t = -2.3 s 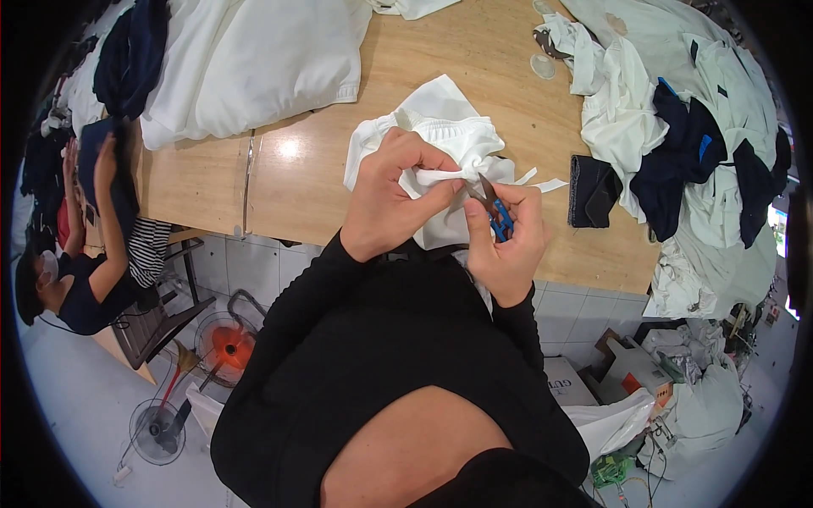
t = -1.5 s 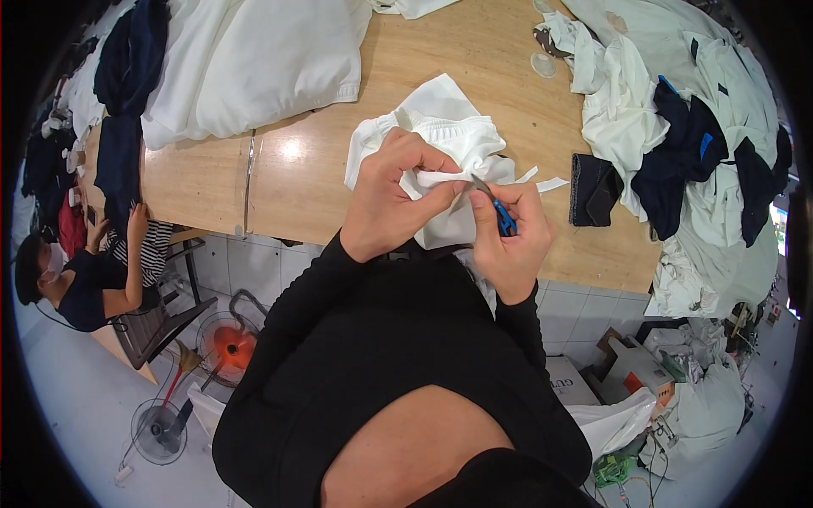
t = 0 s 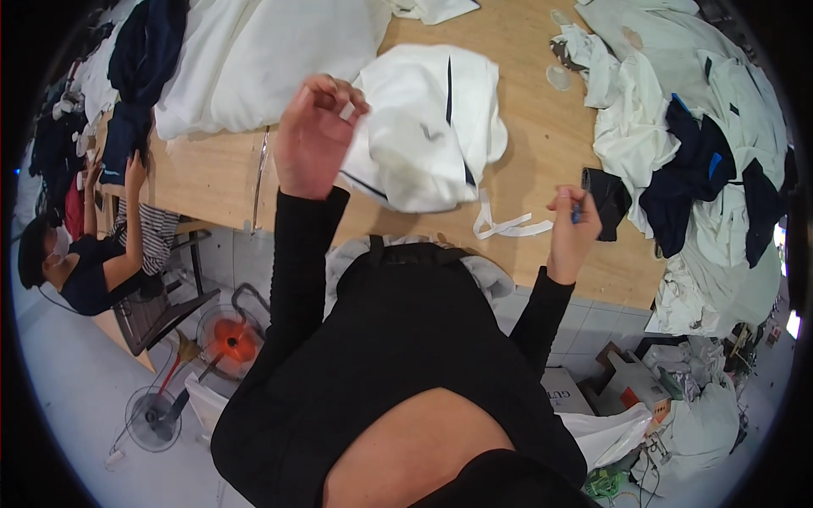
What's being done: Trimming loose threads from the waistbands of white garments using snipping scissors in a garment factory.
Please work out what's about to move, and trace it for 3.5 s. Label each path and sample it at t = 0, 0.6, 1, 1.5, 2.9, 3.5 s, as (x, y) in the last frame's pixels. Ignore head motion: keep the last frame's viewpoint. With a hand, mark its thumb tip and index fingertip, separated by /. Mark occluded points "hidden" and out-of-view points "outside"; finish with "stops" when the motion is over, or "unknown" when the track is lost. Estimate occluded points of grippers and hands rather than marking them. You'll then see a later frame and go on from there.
white shorts with navy trim: (426, 127) (426, 127) (416, 118) (410, 127) (438, 146) (421, 134)
blue-handled thread snips: (577, 213) (538, 190) (500, 192) (503, 168) (554, 191) (556, 187)
left hand: (301, 96)/(331, 90) (331, 174)/(343, 181) (363, 164)/(346, 143) (372, 124)/(374, 126) (340, 131)/(366, 125) (418, 145)/(433, 136)
right hand: (563, 190)/(559, 193) (531, 179)/(525, 181) (475, 178)/(485, 169) (498, 144)/(498, 148) (554, 175)/(540, 172) (537, 171)/(532, 158)

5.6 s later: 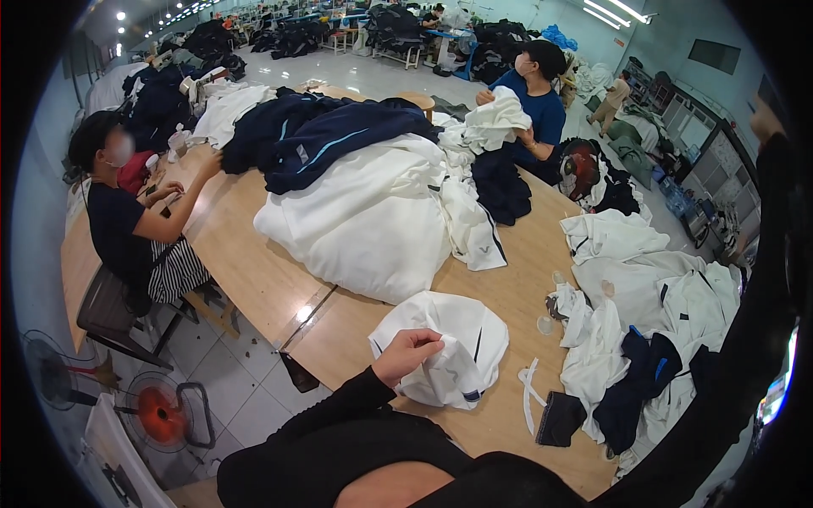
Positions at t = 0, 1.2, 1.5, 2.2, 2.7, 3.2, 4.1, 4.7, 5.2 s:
white shorts with navy trim: (447, 345) (438, 325) (440, 326) (440, 322) (441, 320) (440, 323) (450, 326) stops
left hand: (442, 345)/(446, 347) (470, 354)/(478, 347) (464, 356)/(468, 353) (462, 350)/(465, 344) (463, 348)/(470, 338) (462, 352)/(472, 344) (455, 353)/(464, 339) (460, 364)/(470, 347) (457, 367)/(467, 349)
right hand: (759, 114)/(751, 89) (480, 355)/(487, 348) (479, 351)/(483, 352) (472, 353)/(479, 343) (482, 361)/(484, 351) (477, 369)/(476, 350) (489, 356)/(495, 352) (467, 372)/(484, 367) (474, 367)/(488, 367)

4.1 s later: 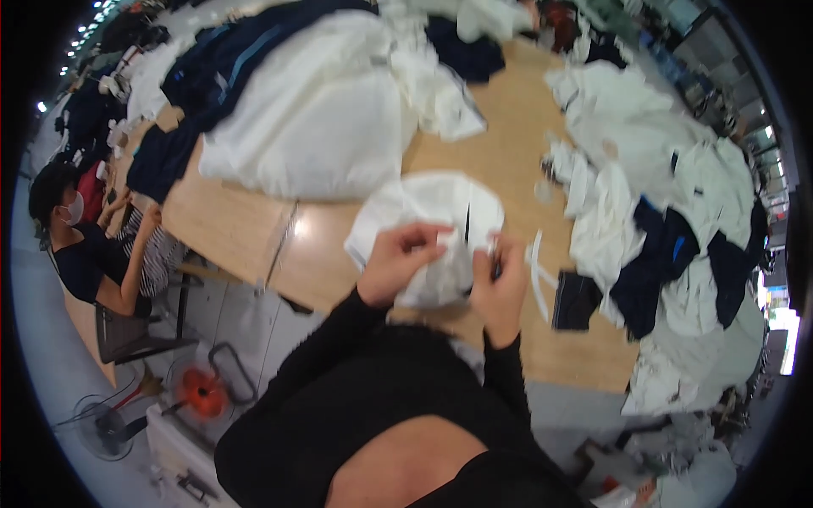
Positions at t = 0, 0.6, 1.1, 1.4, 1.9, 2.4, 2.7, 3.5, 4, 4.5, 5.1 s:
white shorts with navy trim: (429, 218) (428, 226) (430, 222) (422, 218) (426, 226) (431, 235) (429, 242) (442, 236) (435, 236) (431, 223) (434, 227)
blue-handled thread snips: (494, 263) (480, 280) (482, 278) (506, 269) (492, 260) (499, 274) (488, 287) (545, 314) (554, 309) (478, 299) (489, 290)
left hand: (440, 251)/(449, 233) (445, 268)/(455, 244) (443, 270)/(453, 246) (447, 267)/(451, 247) (431, 241)/(436, 247) (408, 235)/(411, 218) (412, 235)/(416, 217) (359, 239)/(360, 217) (390, 260)/(389, 224) (431, 260)/(429, 227) (429, 267)/(427, 232)
right hand: (482, 251)/(489, 244) (456, 276)/(477, 267) (463, 269)/(480, 267) (485, 263)/(505, 254) (465, 256)/(468, 247) (477, 272)/(483, 270) (460, 296)/(468, 288) (532, 291)/(540, 282) (551, 296)/(554, 283) (457, 275)/(459, 258) (478, 280)/(484, 272)

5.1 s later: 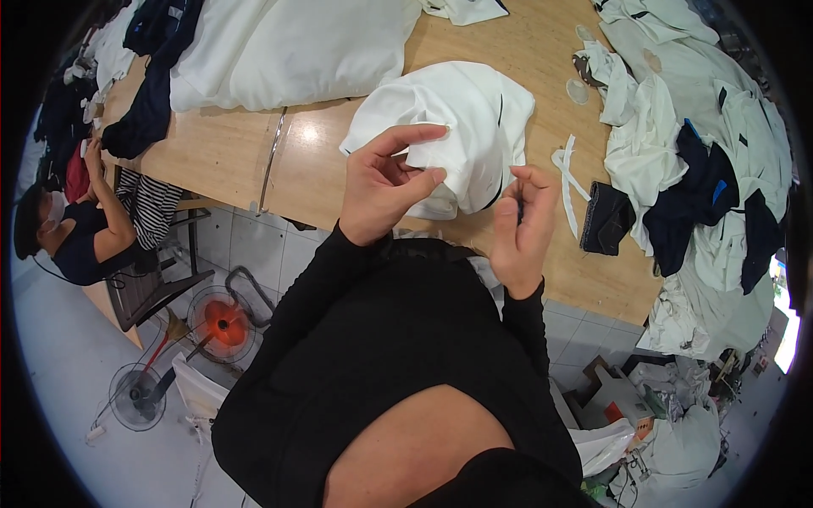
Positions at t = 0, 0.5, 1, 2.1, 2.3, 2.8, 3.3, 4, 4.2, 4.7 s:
blue-handled thread snips: (518, 206) (495, 199) (513, 204) (496, 205) (491, 204) (502, 204) (548, 199) (490, 204) (500, 200) (484, 193)
left hand: (441, 175)/(438, 130) (442, 178)/(440, 133) (443, 177)/(442, 134) (440, 175)/(440, 132) (442, 175)/(444, 132) (442, 177)/(443, 133) (443, 180)/(445, 138) (443, 181)/(453, 142) (436, 170)/(447, 142) (441, 169)/(436, 142)
right hand: (504, 192)/(513, 182) (467, 194)/(494, 183) (481, 191)/(507, 181) (471, 194)/(491, 188) (464, 195)/(484, 188) (473, 188)/(493, 183) (525, 177)/(527, 176) (473, 193)/(468, 172) (489, 192)/(483, 175) (459, 190)/(477, 173)

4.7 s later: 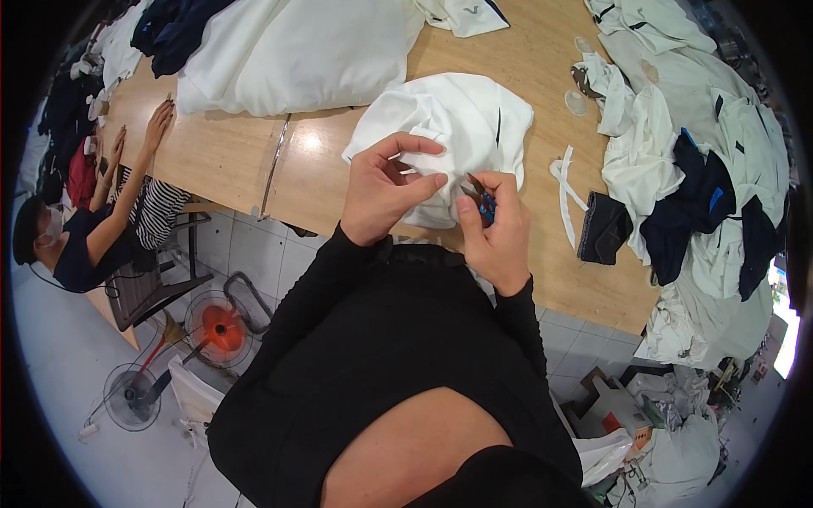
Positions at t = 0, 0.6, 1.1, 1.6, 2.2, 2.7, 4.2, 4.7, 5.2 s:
white shorts with navy trim: (447, 131) (448, 133) (446, 134) (446, 137) (448, 133) (451, 133) (453, 162) (442, 154) (450, 159)
blue-handled thread snips: (481, 202) (478, 206) (481, 206) (537, 195) (551, 195) (496, 205) (536, 240) (540, 232) (586, 207)
left hand: (440, 177)/(436, 151) (442, 193)/(446, 159) (441, 192)/(444, 160) (441, 196)/(452, 160) (439, 192)/(452, 147) (440, 162)/(441, 137) (352, 123)/(353, 95) (350, 126)/(341, 91) (394, 182)/(397, 151)
right hand: (457, 198)/(476, 182) (456, 198)/(474, 192) (460, 197)/(475, 192) (516, 168)/(520, 168) (521, 178)/(526, 178) (469, 188)/(469, 185) (569, 197)/(560, 187) (560, 196)/(560, 186) (569, 184)/(575, 175)

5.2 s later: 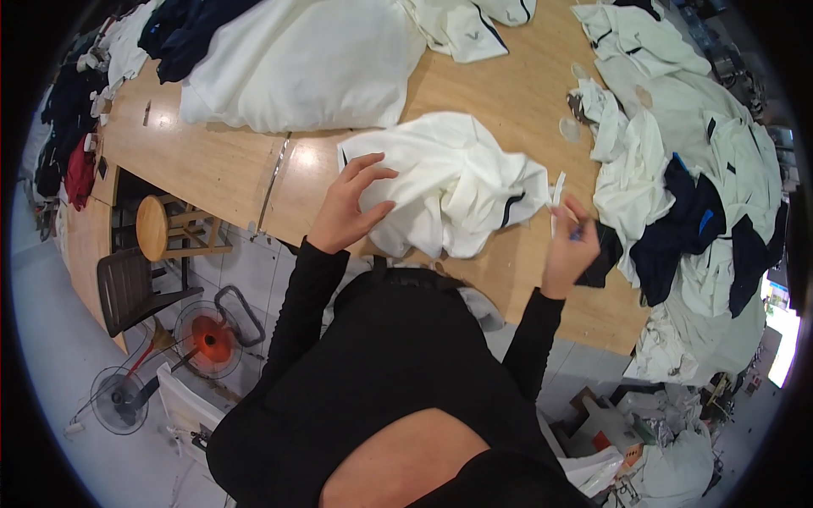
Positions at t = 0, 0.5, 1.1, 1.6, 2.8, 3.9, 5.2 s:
white shorts with navy trim: (445, 184) (442, 176) (449, 174) (446, 175) (448, 178) (460, 192) (460, 192)
blue-handled thread snips: (577, 231) (530, 202) (535, 255) (503, 244) (492, 234) (535, 220) (568, 259)
left hand: (389, 205)/(394, 175) (464, 233)/(469, 227) (461, 187)/(466, 154) (466, 215)/(457, 154) (399, 215)/(401, 197) (432, 202)/(437, 185) (363, 151)/(370, 169)
right hand: (561, 209)/(566, 200) (520, 199)/(526, 189) (513, 236)/(513, 231) (477, 232)/(500, 227) (485, 226)/(494, 213) (523, 203)/(525, 200) (580, 231)/(564, 228)

